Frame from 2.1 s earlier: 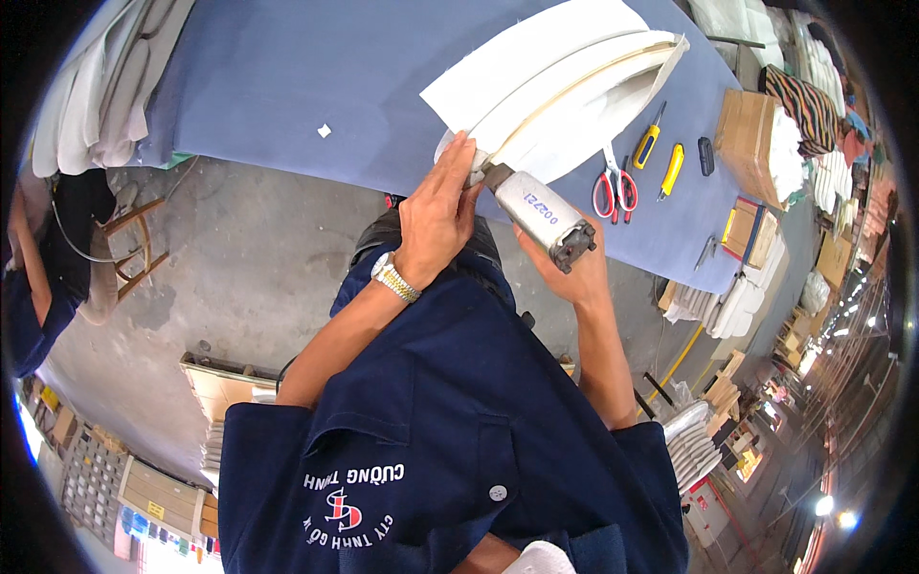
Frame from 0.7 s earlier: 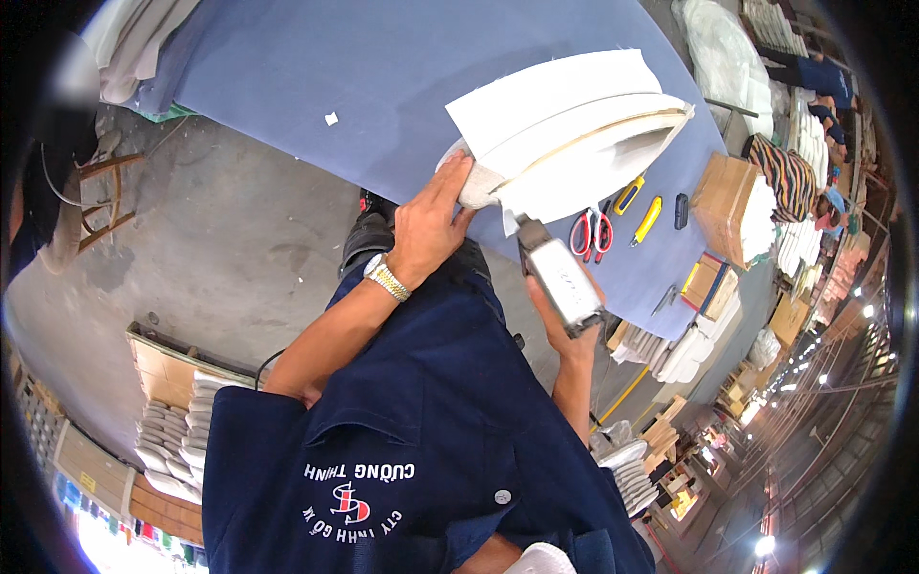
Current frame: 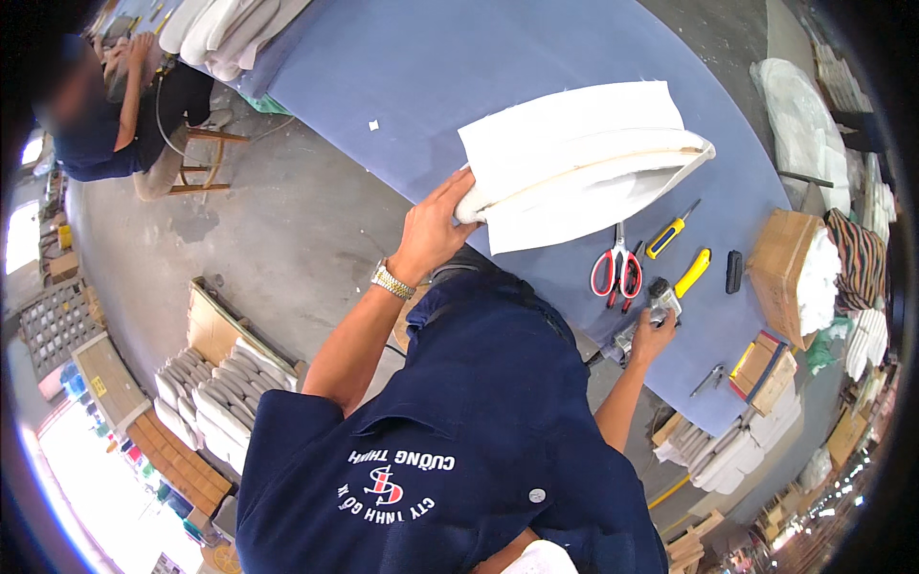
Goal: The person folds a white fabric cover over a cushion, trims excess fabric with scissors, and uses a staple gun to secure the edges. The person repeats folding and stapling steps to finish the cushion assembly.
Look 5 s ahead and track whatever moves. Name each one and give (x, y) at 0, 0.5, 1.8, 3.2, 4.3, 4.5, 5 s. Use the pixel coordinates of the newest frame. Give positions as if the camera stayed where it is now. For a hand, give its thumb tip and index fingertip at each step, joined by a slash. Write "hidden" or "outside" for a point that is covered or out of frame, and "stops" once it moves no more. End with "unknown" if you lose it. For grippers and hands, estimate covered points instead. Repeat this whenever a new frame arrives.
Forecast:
curved cushion with white fabric cover: (582, 165) (586, 168) (557, 167) (545, 159) (537, 150) (532, 145) (530, 124)
left hand: (476, 223)/(471, 171) (473, 198)/(489, 151) (489, 230)/(473, 180) (481, 197)/(453, 171) (511, 246)/(494, 192) (517, 235)/(497, 182) (511, 198)/(467, 142)
right hand: (646, 312)/(668, 310) (692, 227)/(688, 218) (596, 177)/(594, 180) (551, 214)/(544, 203) (527, 221)/(531, 244) (525, 207)/(541, 233) (504, 146)/(543, 182)

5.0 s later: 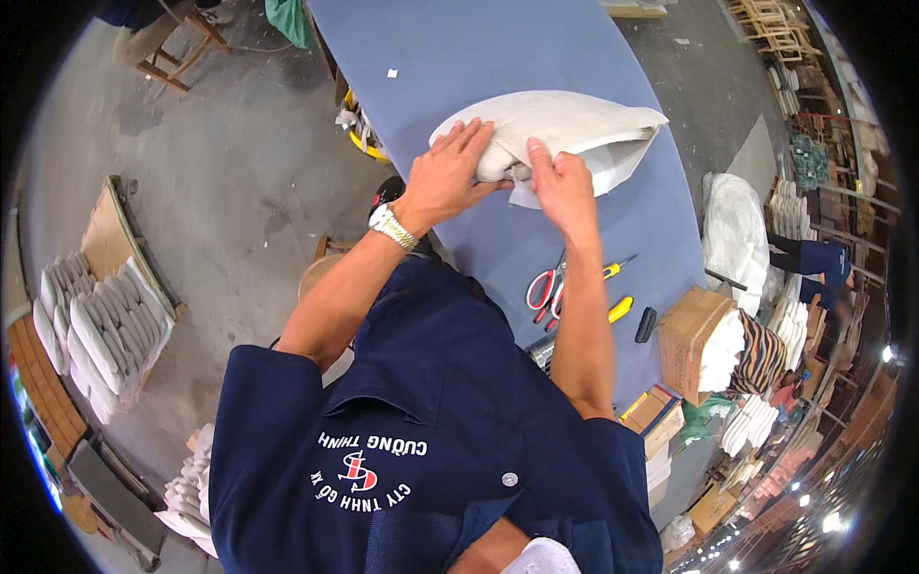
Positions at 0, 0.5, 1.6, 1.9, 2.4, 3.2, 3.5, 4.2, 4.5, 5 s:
curved cushion with white fabric cover: (553, 135) (532, 83) (535, 132) (533, 155) (497, 160) (545, 152) (548, 143) (543, 145) (551, 145) (550, 155)
left hand: (502, 189)/(488, 125) (444, 127)/(432, 98) (441, 208)/(492, 144) (430, 226)/(490, 168) (348, 193)/(409, 137) (555, 137)/(549, 143) (552, 131)/(545, 138) (562, 136)/(551, 143) (579, 149)/(572, 146) (570, 168)/(583, 145)
right hand: (528, 141)/(538, 186) (462, 82)/(475, 124) (606, 116)/(585, 142) (639, 149)/(626, 172) (608, 180)/(588, 194) (587, 164)/(570, 177) (586, 147)/(572, 167) (580, 158)/(558, 170) (574, 167)/(548, 174) (563, 172)/(548, 169)

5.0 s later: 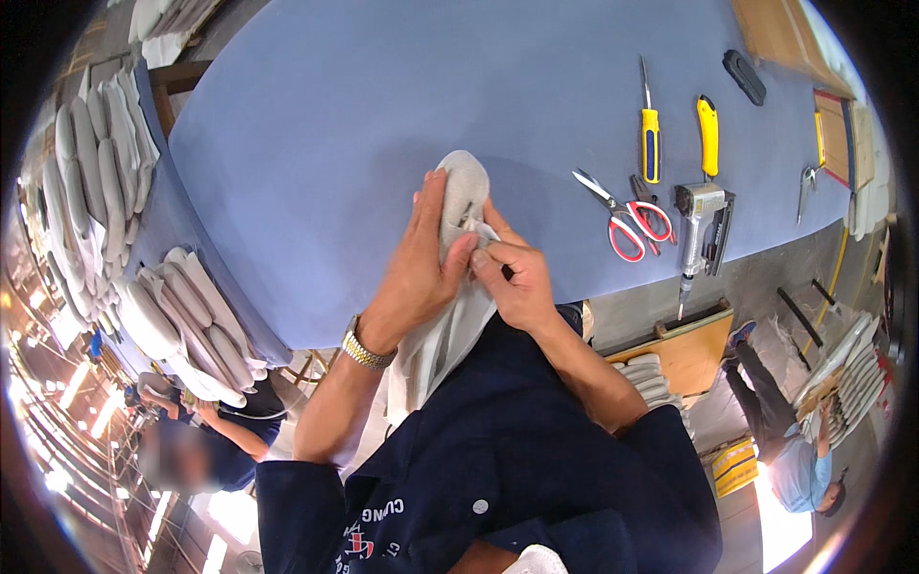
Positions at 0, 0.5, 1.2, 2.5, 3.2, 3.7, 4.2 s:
curved cushion with white fabric cover: (449, 287) (458, 288) (457, 290) (446, 264) (446, 286) (452, 268) (448, 264)
silver pneumatic staple gun: (702, 225) (700, 214) (541, 337) (590, 304) (540, 261) (541, 284) (550, 285)
left hand: (471, 239)/(436, 173) (469, 230)/(437, 169) (504, 226)/(459, 169) (502, 260)/(471, 176) (459, 240)/(446, 180) (477, 262)/(437, 196) (480, 263)/(442, 195)
right hand: (474, 259)/(470, 270) (678, 230)/(709, 213) (524, 369)/(526, 322) (555, 313)/(554, 268) (522, 295)/(523, 250) (527, 301)/(528, 268) (529, 302)/(531, 273)

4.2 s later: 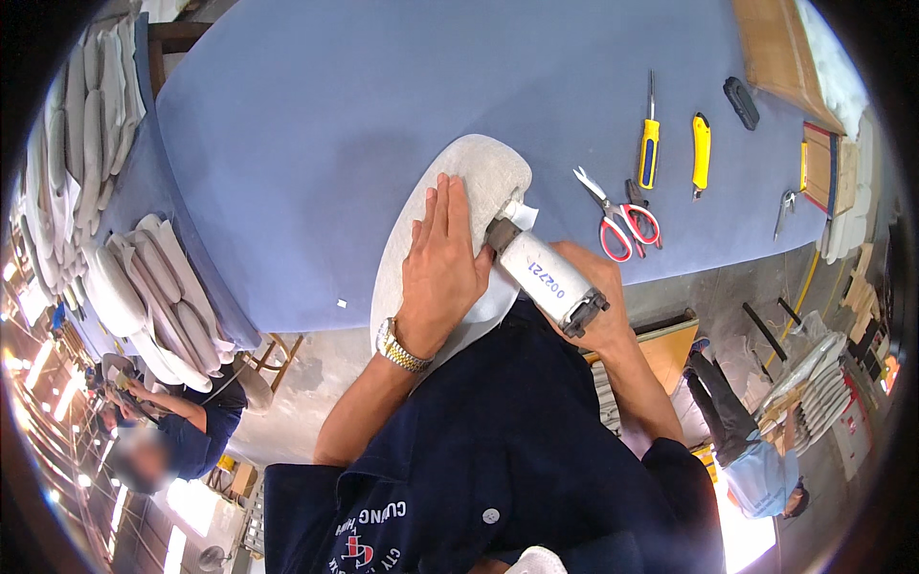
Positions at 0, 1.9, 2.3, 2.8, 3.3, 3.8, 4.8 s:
curved cushion with white fabric cover: (449, 247) (445, 216) (413, 274) (439, 274) (455, 277) (432, 290) (421, 243)
silver pneumatic staple gun: (546, 277) (560, 244) stops
left hand: (480, 249)/(452, 176) (440, 117)/(418, 92) (390, 221)/(389, 173) (489, 320)/(425, 308) (503, 304)/(440, 301) (480, 319)/(419, 309) (446, 334)/(407, 312)
right hand: (532, 291)/(536, 261) (546, 283)/(545, 254) (433, 355)/(443, 341) (480, 301)/(494, 302) (480, 305)/(502, 307) (453, 323)/(489, 327) (444, 329)/(441, 322)

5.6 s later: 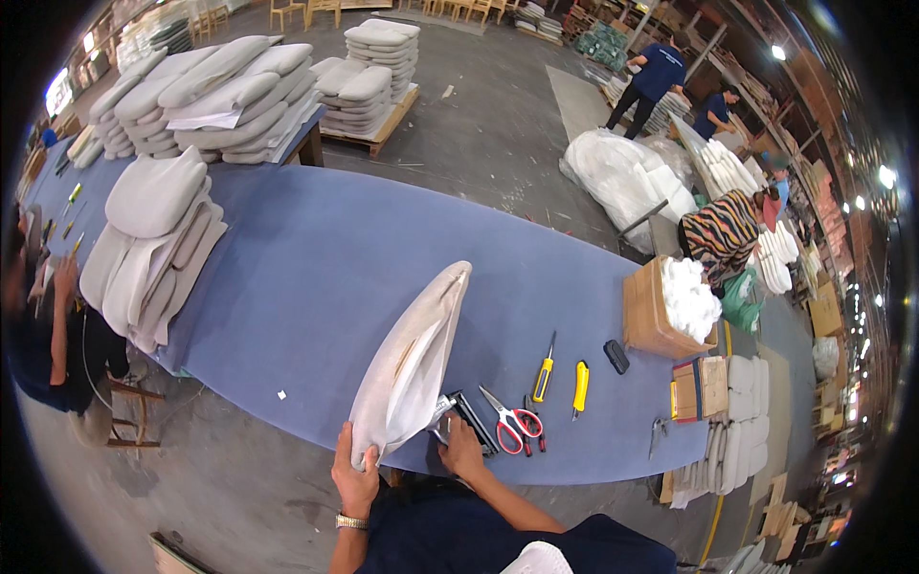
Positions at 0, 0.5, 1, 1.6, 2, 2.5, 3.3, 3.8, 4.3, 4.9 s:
curved cushion with white fabric cover: (409, 362) (417, 374) (412, 386) (408, 382) (411, 384) (411, 376) (418, 376) (416, 417) (412, 405) (423, 410)
silver pneumatic staple gun: (462, 422) (504, 434) (444, 461) (443, 466) (439, 471) (462, 435) (464, 442) stops
left hand: (373, 450)/(348, 426) (405, 453)/(374, 428) (407, 454)/(374, 424) (403, 463)/(370, 425) (404, 467)/(370, 425) (389, 448)/(356, 414) (406, 466)/(384, 427) (371, 511)/(357, 474) (436, 333)/(438, 329) (444, 371)/(424, 337)
right hand: (439, 446)/(449, 415) (483, 457)/(490, 430) (437, 479)/(436, 460) (438, 480)/(432, 461) (431, 484)/(427, 465) (466, 448)/(467, 427) (476, 306)/(477, 329) (459, 358)/(461, 378) (450, 350)/(445, 367) (471, 386)/(464, 389)

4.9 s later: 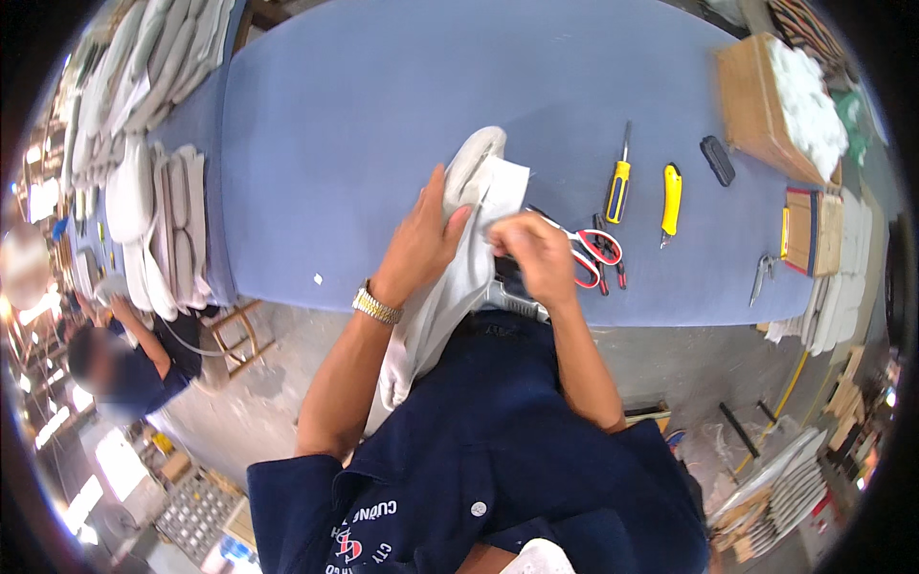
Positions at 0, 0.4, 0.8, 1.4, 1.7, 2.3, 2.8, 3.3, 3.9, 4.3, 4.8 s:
curved cushion with white fabric cover: (448, 270) (459, 262) (462, 257) (453, 255) (450, 250) (452, 253) (456, 263) (459, 255) stops
silver pneumatic staple gun: (514, 293) (539, 288) (616, 280) (544, 227) (539, 228) (539, 234) (529, 238) (533, 244) (523, 254) (530, 263) (520, 266)
left hand: (467, 212)/(435, 168) (477, 205)/(442, 165) (494, 212)/(458, 172) (489, 227)/(458, 175) (488, 231)/(457, 171) (490, 233)/(460, 171) (464, 213)/(457, 175) (481, 243)/(444, 191) (475, 246)/(443, 189) (480, 257)/(451, 195) (475, 255)/(440, 192)
right hand: (507, 227)/(501, 229) (502, 307)/(503, 270) (594, 296)/(605, 268) (534, 250)/(536, 213) (528, 249)/(528, 209) (527, 259)/(526, 218) (518, 249)/(521, 221) (523, 262)/(524, 222) (518, 274)/(514, 228) (522, 282)/(519, 240) (516, 286)/(511, 239)

